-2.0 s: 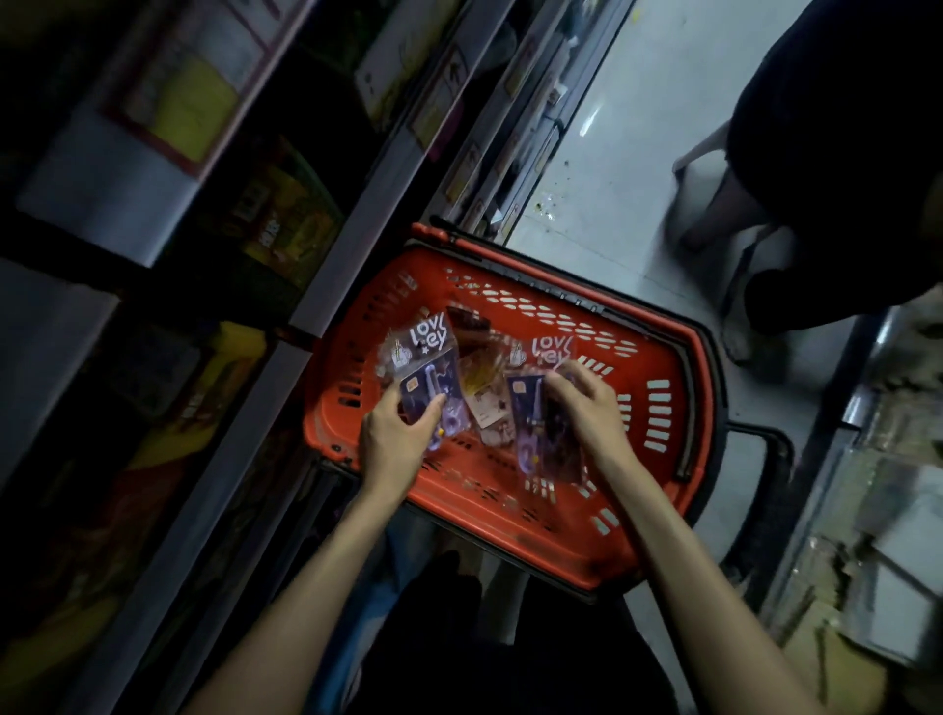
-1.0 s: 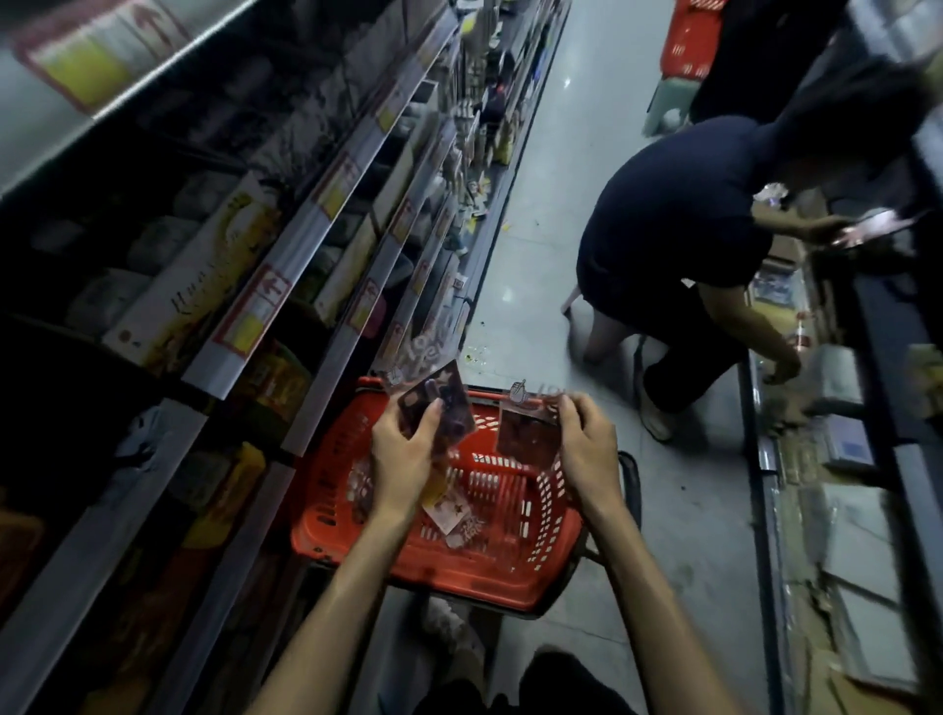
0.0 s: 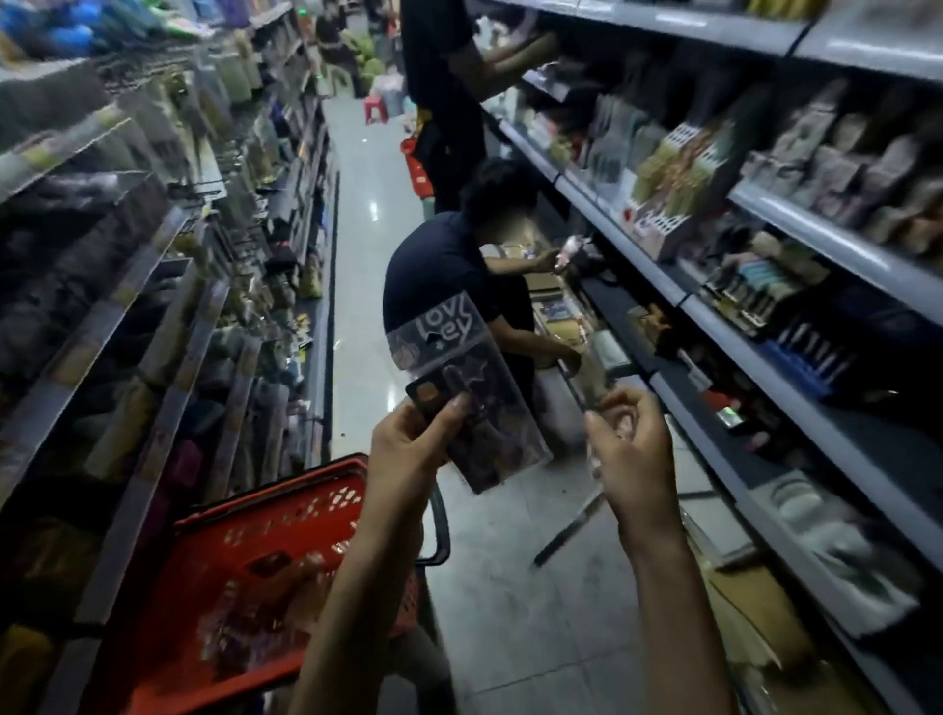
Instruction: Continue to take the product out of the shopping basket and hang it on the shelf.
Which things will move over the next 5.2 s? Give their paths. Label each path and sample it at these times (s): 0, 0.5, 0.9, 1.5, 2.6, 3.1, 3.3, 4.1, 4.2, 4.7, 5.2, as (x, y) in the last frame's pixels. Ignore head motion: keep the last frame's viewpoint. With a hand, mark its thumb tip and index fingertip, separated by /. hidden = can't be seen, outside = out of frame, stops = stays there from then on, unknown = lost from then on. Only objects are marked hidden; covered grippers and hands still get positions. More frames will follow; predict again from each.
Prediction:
packaged purple scissors: (469, 395) (701, 494) outside hidden hidden hidden hidden hidden hidden hidden hidden
packaged purple scissors: (585, 509) outside outside hidden hidden hidden hidden hidden hidden hidden hidden
left hand: (455, 404)/(459, 394) (679, 480)/(689, 466) outside unknown
right hand: (588, 408)/(596, 404) (853, 565)/(848, 540) outside unknown

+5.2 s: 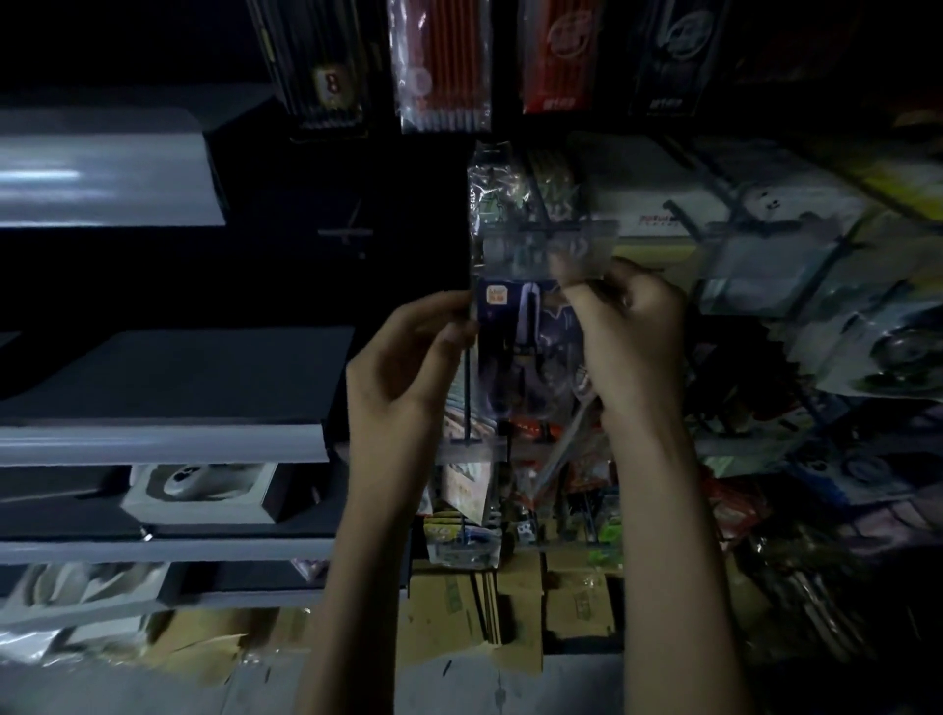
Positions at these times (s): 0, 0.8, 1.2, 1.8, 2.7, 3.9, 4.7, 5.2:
packaged purple scissors: (528, 324) (530, 327) (535, 321) (517, 272) (522, 252) stops
packaged purple scissors: (563, 450) (602, 521) (590, 525) hidden hidden hidden hidden (578, 486)
left hand: (455, 333)/(471, 306) (470, 373)/(468, 353) (487, 382)/(472, 343) (488, 322)/(477, 312) (503, 332)/(490, 307) (481, 321)/(463, 304) (492, 322)/(474, 312) unknown
right hand: (562, 254)/(558, 271) (557, 337)/(565, 336) (551, 351)/(570, 349) (537, 309)/(560, 321) (527, 312)/(547, 304) (530, 310)/(548, 301) (537, 303)/(553, 330) (647, 345)/(588, 376)

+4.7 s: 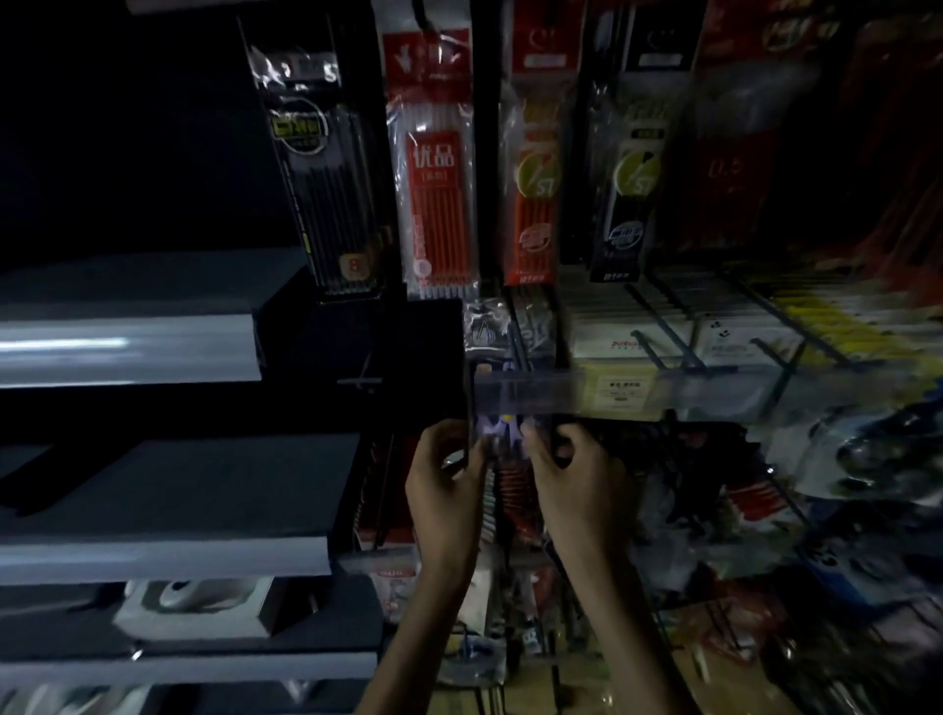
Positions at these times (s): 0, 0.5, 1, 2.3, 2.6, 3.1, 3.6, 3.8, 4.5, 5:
packaged purple scissors: hidden (572, 604) (534, 575) (538, 569) (547, 546) (610, 533) (573, 522) (552, 504) (537, 455) (529, 455)
clear plastic price tag holder: (525, 392) (525, 392) (525, 392) (525, 392) (525, 392) (529, 389) (532, 384) (534, 362) stops
right hand: (528, 419)/(545, 439) (624, 466)/(577, 489) (587, 484)/(568, 503) (554, 515)/(545, 511) (563, 503)/(548, 504) (616, 482)/(610, 497) (577, 469)/(575, 482) (556, 452)/(558, 469) (547, 383)/(539, 392) (537, 388)/(533, 397)

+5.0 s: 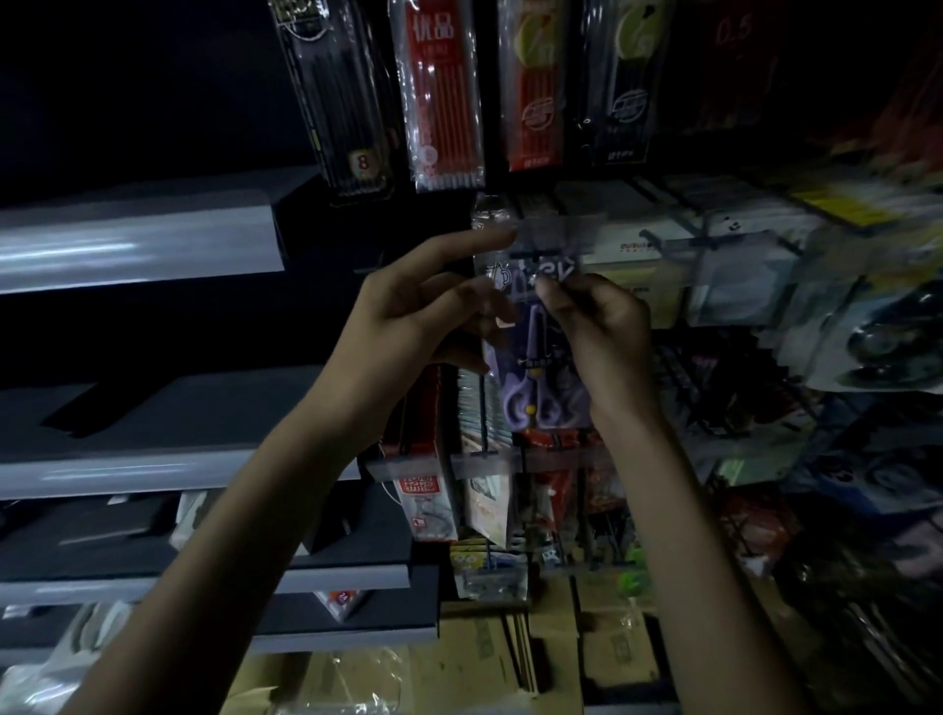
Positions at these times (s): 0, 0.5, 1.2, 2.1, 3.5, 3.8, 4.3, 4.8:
packaged purple scissors: (539, 346) (535, 347) (531, 339) (520, 282) (520, 288) stops
clear plastic price tag holder: (545, 236) (531, 278) stops
left hand: (477, 285)/(502, 241) (477, 337)/(488, 316) (491, 364)/(488, 339) (491, 323)/(486, 304) (500, 353)/(489, 344) (497, 353)/(487, 345) (502, 347)/(494, 345) (511, 369)/(495, 329)
right hand: (545, 280)/(541, 290) (547, 280)/(546, 286) (548, 358)/(577, 319) (531, 314)/(556, 292) (533, 343)/(552, 335) (531, 352)/(553, 341) (539, 350)/(556, 338) (537, 366)/(567, 317)

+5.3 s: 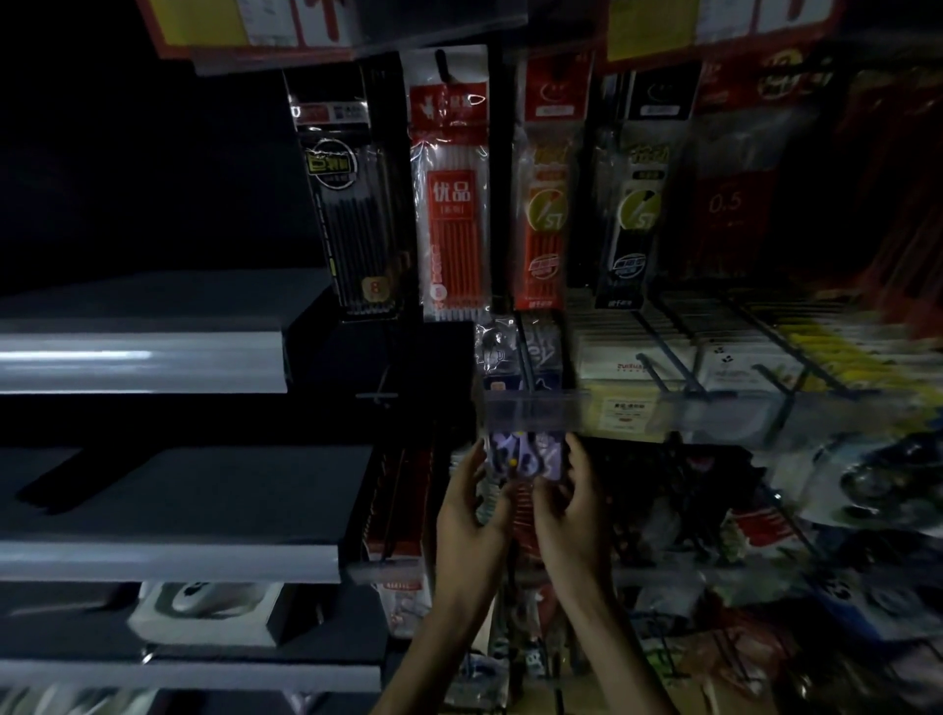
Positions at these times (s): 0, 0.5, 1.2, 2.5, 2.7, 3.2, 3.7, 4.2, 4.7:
left hand: (514, 478)/(488, 438) (493, 509)/(472, 468) outside unknown
right hand: (537, 477)/(569, 432) (539, 515)/(558, 469) outside unknown

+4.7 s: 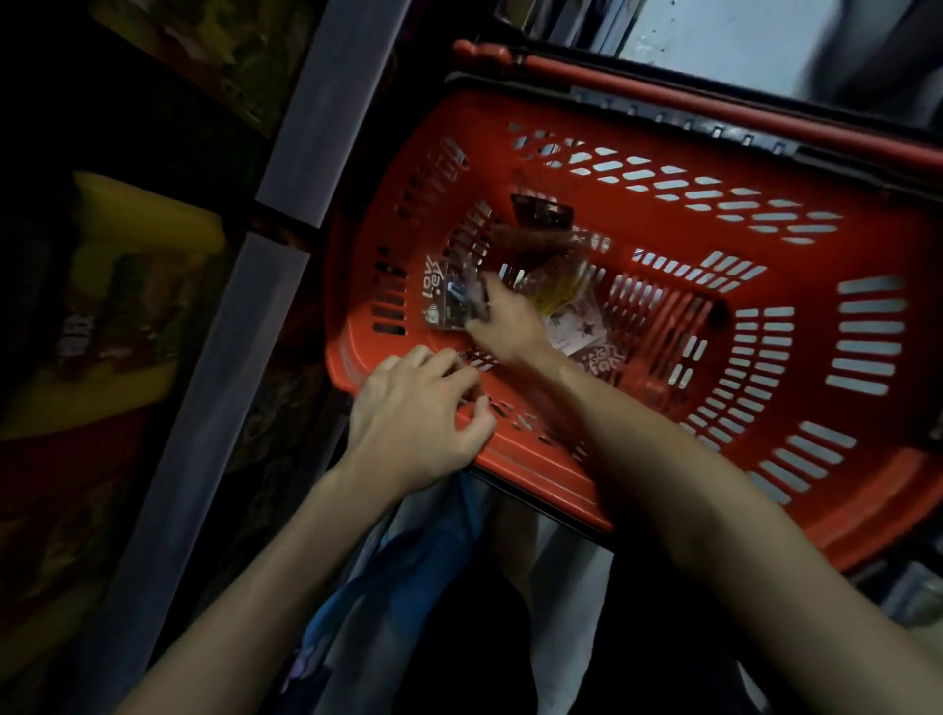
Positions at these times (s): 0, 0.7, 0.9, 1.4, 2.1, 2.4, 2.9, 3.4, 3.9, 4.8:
purple scissors pack with yellow sticker: (479, 295) (527, 304) (527, 304) (527, 304) (527, 304) (527, 304) (527, 304) (527, 304) (527, 304) hidden
packaged pink scissors: (575, 317) (551, 336) (543, 338) (526, 326) (627, 354) (679, 369) (894, 565) outside hidden hidden
packaged mint green scissors: hidden hidden hidden hidden hidden (732, 352) outside hidden hidden hidden
left hand: (481, 395)/(465, 396) (480, 393)/(467, 402) (481, 394)/(466, 401) (478, 394)/(467, 401) (481, 389)/(475, 382) (488, 390)/(476, 382) outside/(811, 431) outside unknown
right hand: (470, 328)/(479, 298) (550, 333)/(599, 293) (546, 322)/(590, 314) (519, 309)/(525, 306) (613, 354)/(621, 360) (684, 374)/(684, 361) (823, 594)/(918, 511) unknown

